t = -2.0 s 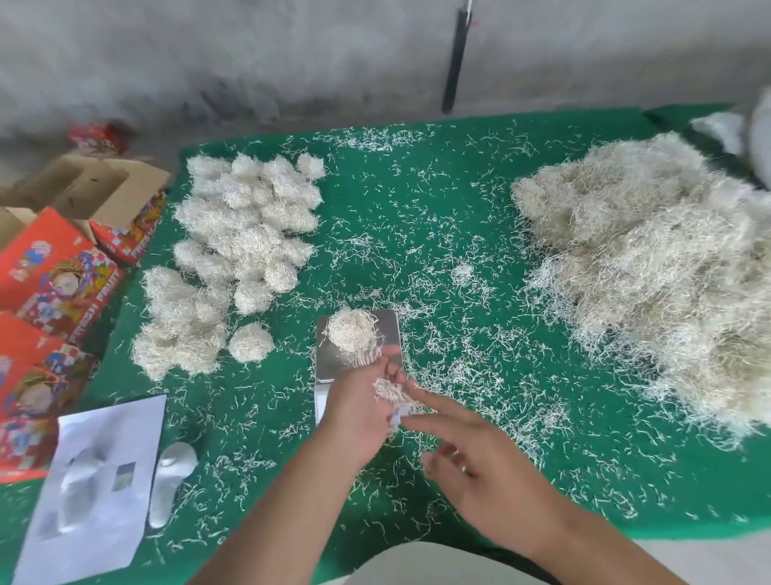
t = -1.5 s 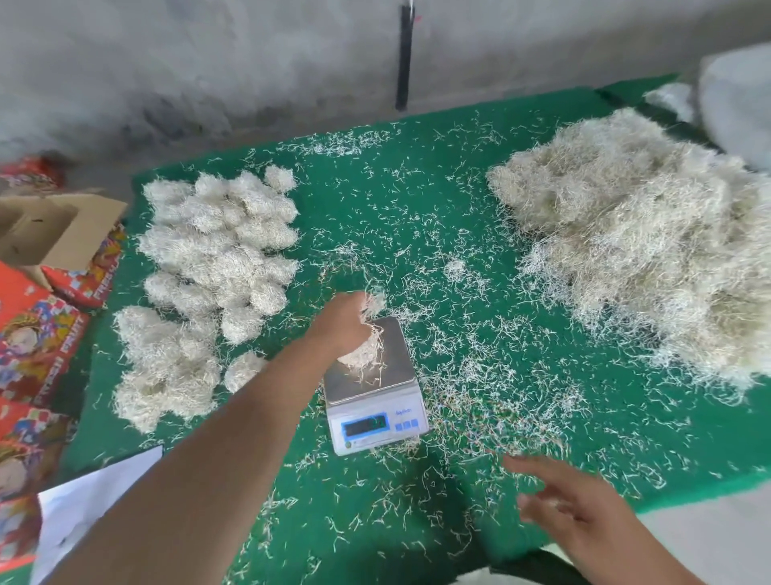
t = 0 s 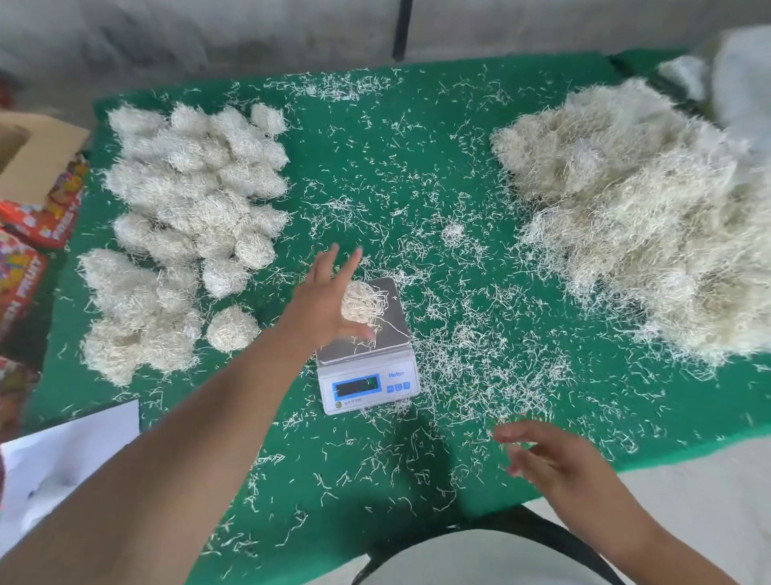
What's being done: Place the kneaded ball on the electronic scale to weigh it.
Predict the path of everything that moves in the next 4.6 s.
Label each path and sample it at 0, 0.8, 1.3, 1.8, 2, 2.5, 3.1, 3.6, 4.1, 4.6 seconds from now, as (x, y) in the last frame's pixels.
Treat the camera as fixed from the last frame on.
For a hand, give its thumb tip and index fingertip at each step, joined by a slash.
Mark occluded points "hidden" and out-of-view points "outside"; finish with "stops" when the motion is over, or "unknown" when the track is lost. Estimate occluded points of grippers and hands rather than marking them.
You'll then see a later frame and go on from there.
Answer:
ball of white shredded fibers: (360, 304) (413, 321) (467, 338) (541, 251) (601, 226) (639, 177) (722, 73) (683, 150) (656, 161) (558, 210)
left hand: (377, 338)/(356, 248) (366, 389)/(377, 380) (396, 379)/(426, 247) (594, 212)/(627, 229) outside/(689, 133) (742, 143)/(681, 195) outside outside/(707, 88) (640, 93)/(655, 152) (576, 120)/(592, 158)
right hand: (510, 448)/(497, 437) (513, 432)/(500, 423) (450, 385)/(446, 270) (599, 181)/(602, 251) (605, 184)/(607, 200) (710, 114)/(572, 184) outside (689, 97)/(668, 121) outside/(626, 92) (591, 134)/(603, 221)

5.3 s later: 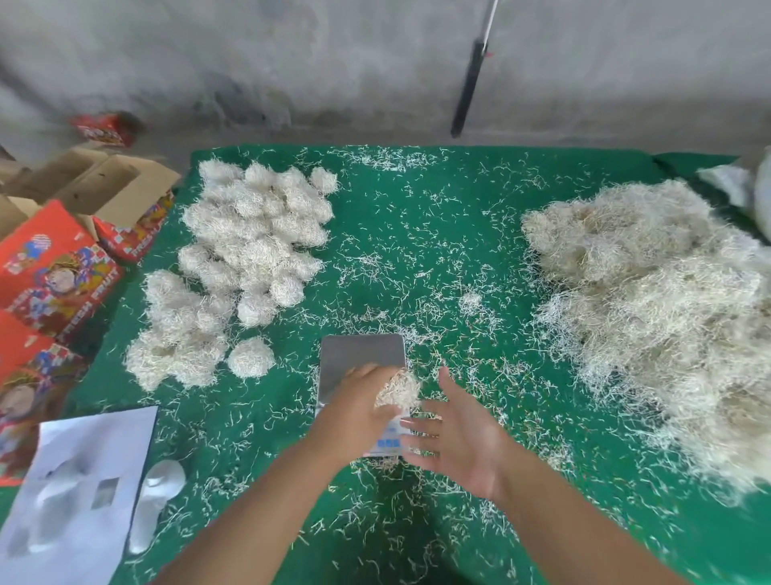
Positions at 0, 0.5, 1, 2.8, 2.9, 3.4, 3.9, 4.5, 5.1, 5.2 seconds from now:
ball of white shredded fibers: (396, 392) (372, 360) (365, 364) hidden hidden hidden (241, 322) stops
left hand: (394, 404)/(397, 364) (353, 372)/(365, 340) (299, 419)/(293, 386) unknown
right hand: (440, 370)/(413, 403) (535, 552)/(524, 578) (519, 572)/outside unknown

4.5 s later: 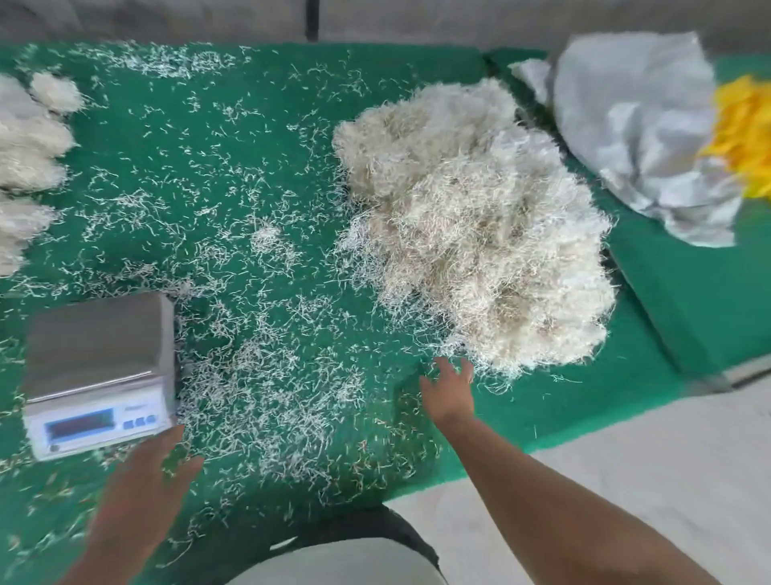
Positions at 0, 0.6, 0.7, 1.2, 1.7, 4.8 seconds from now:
ball of white shredded fibers: hidden (471, 337) (467, 338) (383, 385) (349, 386) (175, 364)
left hand: (202, 465)/(185, 435) (308, 445)/(294, 422) (323, 437)/(313, 418) (368, 387)/(351, 366) (331, 392)/(321, 361) (183, 330)/(222, 337)
right hand: (428, 380)/(437, 359) (462, 347)/(463, 342) (448, 352)/(448, 348) (364, 418)/(353, 408) (339, 354)/(349, 372) (176, 325)/(147, 352)

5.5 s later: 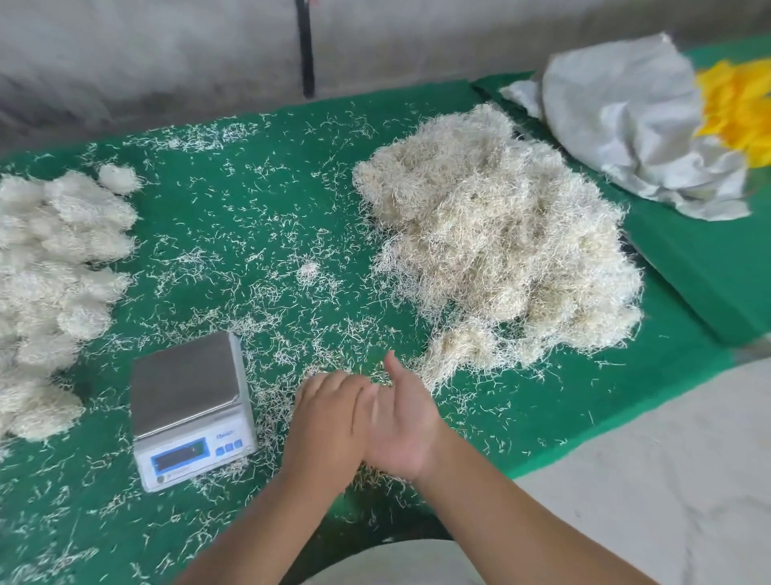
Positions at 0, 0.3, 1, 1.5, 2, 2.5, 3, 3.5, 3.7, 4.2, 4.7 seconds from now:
ball of white shredded fibers: hidden hidden (366, 421) (458, 361) (460, 373) (422, 335) (456, 281) (418, 304) (387, 299) (229, 370) (136, 401)
left hand: (366, 385)/(373, 376) (351, 371)/(354, 396) (372, 408)/(374, 382) (444, 352)/(435, 333) (440, 370)/(434, 385) (430, 323)/(408, 322) (456, 275)/(467, 286) (411, 326)/(399, 286) (364, 320)/(369, 314) (191, 365)/(240, 356) (132, 367)/(168, 363)
right hand: (385, 357)/(329, 398) (394, 385)/(372, 421) (456, 325)/(467, 311) (483, 318)/(477, 311) (517, 339)/(512, 342) (483, 311)/(500, 268) (468, 257)/(444, 293) (410, 252)/(414, 266) (384, 256)/(371, 260) (211, 317)/(248, 336) (75, 410)/(127, 340)

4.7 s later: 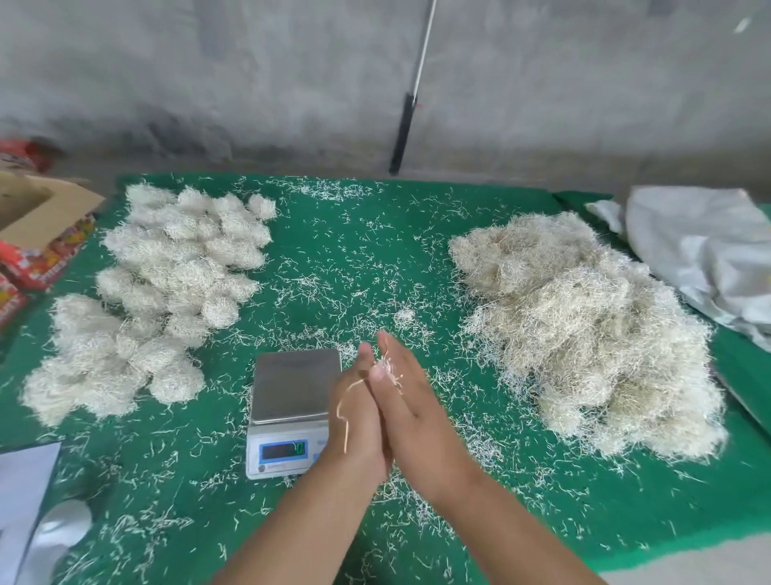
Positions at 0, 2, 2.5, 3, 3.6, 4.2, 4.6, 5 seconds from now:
ball of white shredded fibers: (379, 372) (341, 249) (317, 345) (303, 403) (299, 376) (299, 366) stops
left hand: (371, 347)/(394, 351) (312, 203)/(347, 168) unknown

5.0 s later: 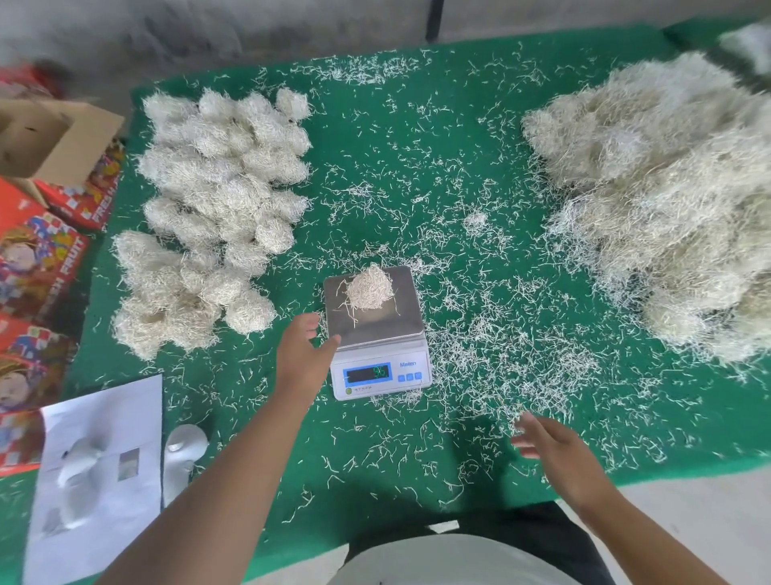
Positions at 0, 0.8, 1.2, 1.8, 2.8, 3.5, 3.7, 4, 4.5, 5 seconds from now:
small tuft of white fibers: hidden hidden (691, 316) (672, 310) (563, 379) (613, 316) (584, 325) stops
left hand: (338, 337)/(319, 318) (408, 309)/(383, 262) (434, 384)/(441, 361) (574, 365)/(567, 352) (572, 374)/(552, 377) (461, 412)/(447, 419) (440, 365)/(441, 345) (378, 273)/(362, 255) (350, 313)/(322, 292) (331, 335)/(312, 323)
right hand: (528, 416)/(514, 431) (569, 426)/(559, 439) (610, 361)/(622, 350) (651, 338)/(651, 327) (606, 382)/(571, 364) (616, 340)/(651, 312) (578, 374)/(616, 346) (572, 424)/(588, 392) (566, 417)/(575, 390) (547, 404)/(550, 386)

